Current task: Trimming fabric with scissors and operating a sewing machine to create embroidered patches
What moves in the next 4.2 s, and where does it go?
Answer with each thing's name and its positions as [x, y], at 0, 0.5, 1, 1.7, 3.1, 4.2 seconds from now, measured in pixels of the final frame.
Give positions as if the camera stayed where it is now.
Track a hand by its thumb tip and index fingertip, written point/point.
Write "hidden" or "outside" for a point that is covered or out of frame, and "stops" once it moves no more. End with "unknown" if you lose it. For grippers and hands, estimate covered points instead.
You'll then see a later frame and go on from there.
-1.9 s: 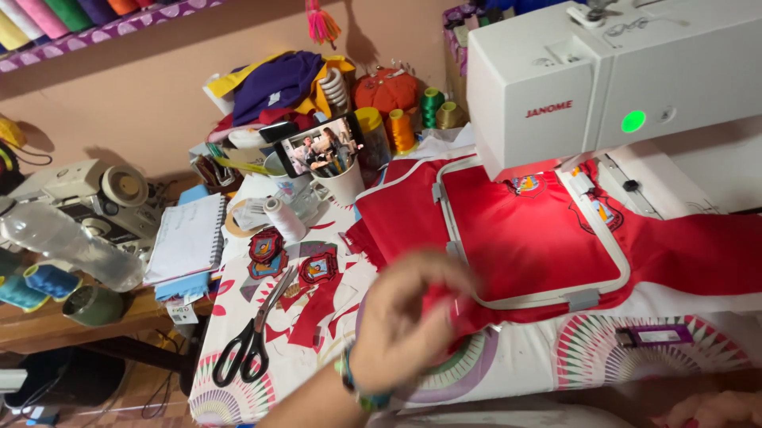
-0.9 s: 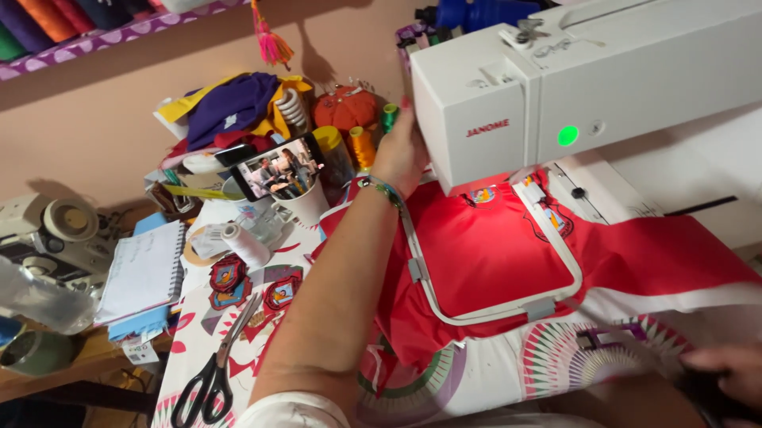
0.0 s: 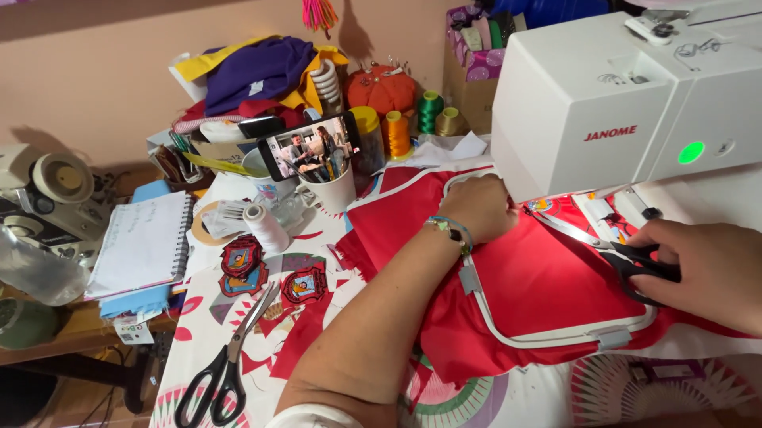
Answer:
left hand: [512, 209]/[505, 214] [523, 204]/[511, 206] [511, 200]/[509, 208] [511, 198]/[507, 209] [513, 197]/[507, 209] [510, 189]/[509, 194]

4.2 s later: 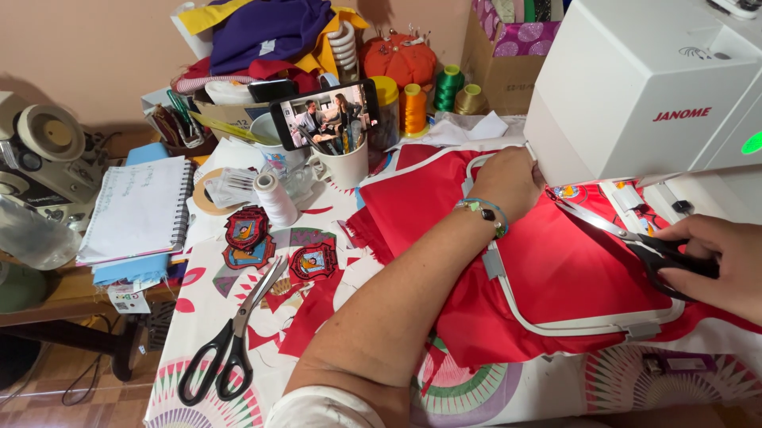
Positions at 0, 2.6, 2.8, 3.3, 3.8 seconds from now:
black-handled scissors: [631, 239] hidden [575, 370] [583, 376] [582, 371]
left hand: [533, 173]/[531, 179] [129, 380]/[111, 379] [136, 357]/[137, 359] [217, 345]/[218, 354] [208, 345]/[212, 350]

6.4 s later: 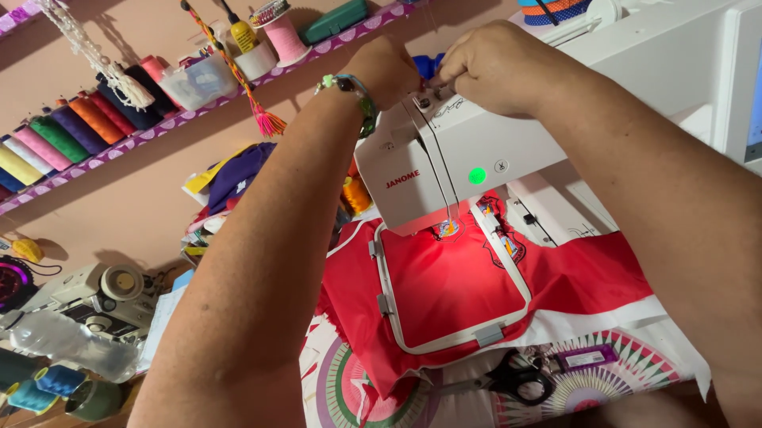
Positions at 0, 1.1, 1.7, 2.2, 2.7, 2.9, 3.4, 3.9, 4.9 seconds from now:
left hand: [408, 87]/[415, 88] [414, 67]/[424, 49] [392, 52]/[393, 63] [277, 67]/[285, 64] [422, 96]/[409, 99] [415, 89]/[402, 94] [397, 109]/[393, 113] [446, 239]/[454, 238] [401, 108]/[400, 110]
right hand: [471, 77]/[444, 90] [461, 78]/[435, 85] [461, 81]/[436, 87] [464, 81]/[439, 87] [463, 81]/[440, 89] [463, 82]/[438, 89] [459, 80]/[437, 87] stops

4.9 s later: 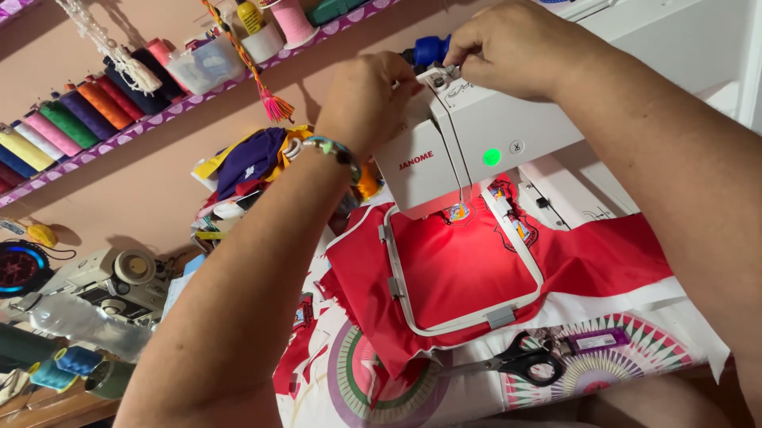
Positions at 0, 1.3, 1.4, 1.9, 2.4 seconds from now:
left hand: [412, 87]/[411, 89] [446, 268]/[462, 254] [442, 267]/[449, 264] [426, 266]/[429, 269] [415, 255]/[413, 260]
right hand: [471, 61]/[450, 65] [523, 227]/[474, 235] [529, 223]/[482, 229] [499, 221]/[471, 214] [487, 231]/[461, 212]

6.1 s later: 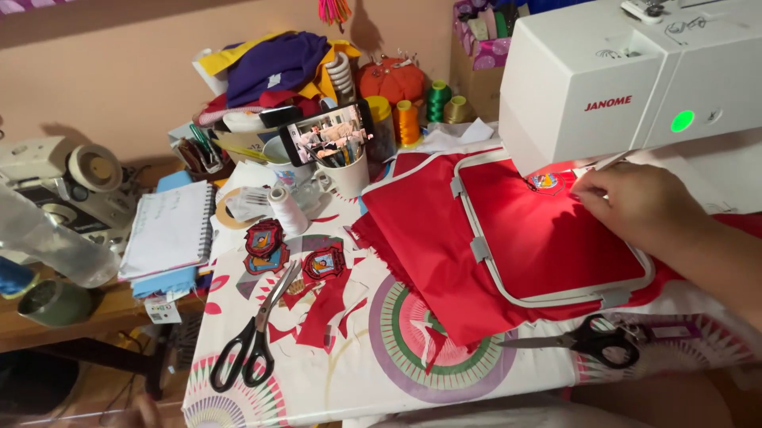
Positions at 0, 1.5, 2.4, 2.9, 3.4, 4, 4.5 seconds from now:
left hand: [135, 380]/[137, 374] [553, 233]/[530, 189] [552, 233]/[527, 195] stops
right hand: [584, 197]/[585, 201] [563, 198]/[569, 200] [568, 197]/[570, 195] stops

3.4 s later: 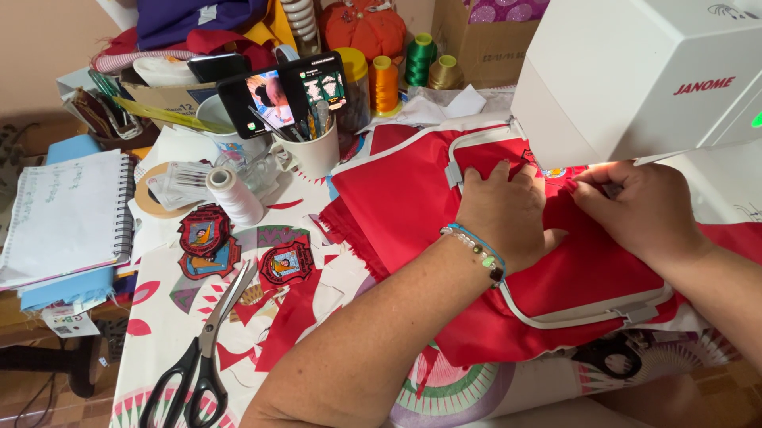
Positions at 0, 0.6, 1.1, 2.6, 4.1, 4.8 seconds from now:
left hand: [567, 234]/[531, 191] [568, 234]/[532, 191] [568, 234]/[532, 191] [569, 234]/[533, 192] [569, 238]/[554, 180] [560, 244]/[540, 188]

